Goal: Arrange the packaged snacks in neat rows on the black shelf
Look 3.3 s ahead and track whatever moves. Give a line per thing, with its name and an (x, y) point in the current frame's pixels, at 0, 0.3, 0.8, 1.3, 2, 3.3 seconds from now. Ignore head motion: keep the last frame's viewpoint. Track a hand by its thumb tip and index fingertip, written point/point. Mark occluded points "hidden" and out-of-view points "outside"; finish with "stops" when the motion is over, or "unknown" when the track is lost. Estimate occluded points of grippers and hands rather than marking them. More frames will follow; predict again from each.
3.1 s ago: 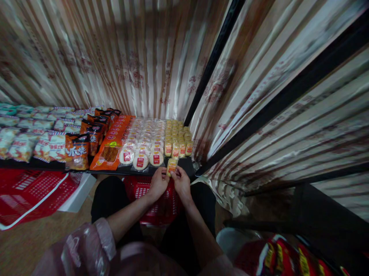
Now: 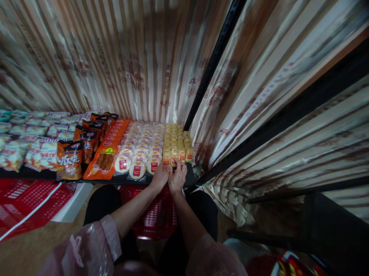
left hand: (168, 168)/(170, 164) (167, 172)/(168, 165) (167, 173)/(171, 167) (166, 173)/(169, 166) (165, 177)/(169, 167) (167, 180)/(171, 175)

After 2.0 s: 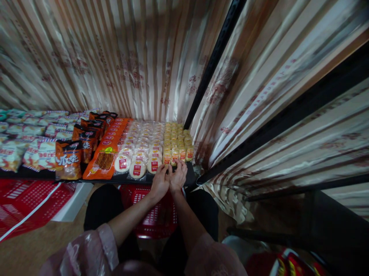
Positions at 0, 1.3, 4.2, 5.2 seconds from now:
left hand: (165, 176)/(169, 167) (168, 179)/(172, 174) (158, 196)/(159, 204) (152, 202)/(153, 204)
right hand: (172, 165)/(174, 161) (173, 165)/(175, 162) (162, 205)/(157, 198) (163, 201)/(163, 194)

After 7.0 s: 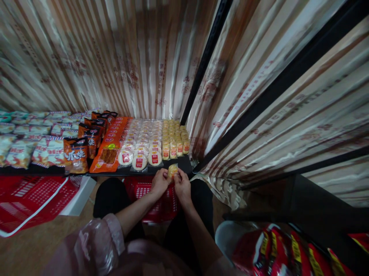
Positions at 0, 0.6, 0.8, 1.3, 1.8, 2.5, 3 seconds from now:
small yellow wrapped pastry: (172, 171) (178, 162) (181, 160) (182, 157) (182, 155) stops
left hand: (170, 178)/(169, 175) (175, 167)/(176, 165) (177, 164)/(178, 163) (179, 163)/(180, 160) (179, 163)/(179, 157) (178, 162)/(180, 155) (179, 162)/(180, 154)
right hand: (177, 175)/(176, 169) (180, 171)/(183, 160) (181, 170)/(185, 158) (179, 166)/(186, 157) (181, 163)/(187, 154) stops

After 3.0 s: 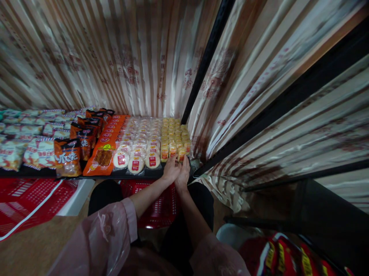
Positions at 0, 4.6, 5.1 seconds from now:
left hand: (178, 165)/(179, 156) (154, 195)/(154, 200) (152, 195)/(152, 199)
right hand: (179, 165)/(185, 155) (162, 196)/(156, 194) (163, 195)/(160, 192)

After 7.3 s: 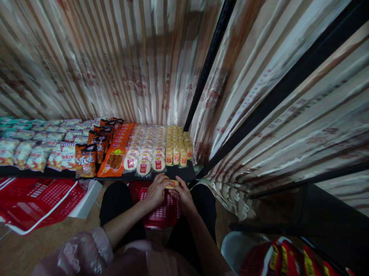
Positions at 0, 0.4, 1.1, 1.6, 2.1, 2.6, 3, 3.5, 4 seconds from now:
small yellow wrapped pastry: (171, 185) (171, 180) (180, 167) (188, 153) (190, 157) stops
left hand: (162, 190)/(174, 186) (165, 182)/(175, 181) (178, 163)/(180, 158) (189, 151)/(191, 147) (191, 153)/(193, 151) (192, 155)/(193, 152) (193, 155)/(193, 154) (192, 153)/(193, 151) (177, 169)/(182, 168)
right hand: (174, 185)/(175, 178) (172, 186)/(175, 183) (184, 176)/(189, 171) (178, 172)/(182, 162) (178, 170)/(180, 162) (178, 171)/(179, 163) (178, 171)/(180, 164) (178, 171)/(179, 165) (184, 169)/(187, 160)

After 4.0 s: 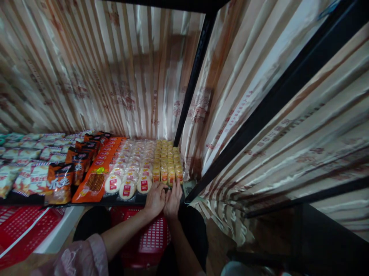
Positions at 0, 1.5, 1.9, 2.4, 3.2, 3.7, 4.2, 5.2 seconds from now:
left hand: (162, 191)/(168, 189) (163, 191)/(168, 186) (140, 196)/(147, 190) (126, 207)/(133, 195) (123, 202)/(130, 191) (122, 199)/(128, 187) (120, 198)/(129, 187) (120, 182)/(115, 174)
right hand: (170, 190)/(174, 179) (171, 185)/(175, 177) (164, 188)/(165, 180) (144, 197)/(141, 186) (143, 196)/(137, 187) (142, 195)/(140, 185) (132, 187)/(133, 176) (131, 185)/(131, 174)

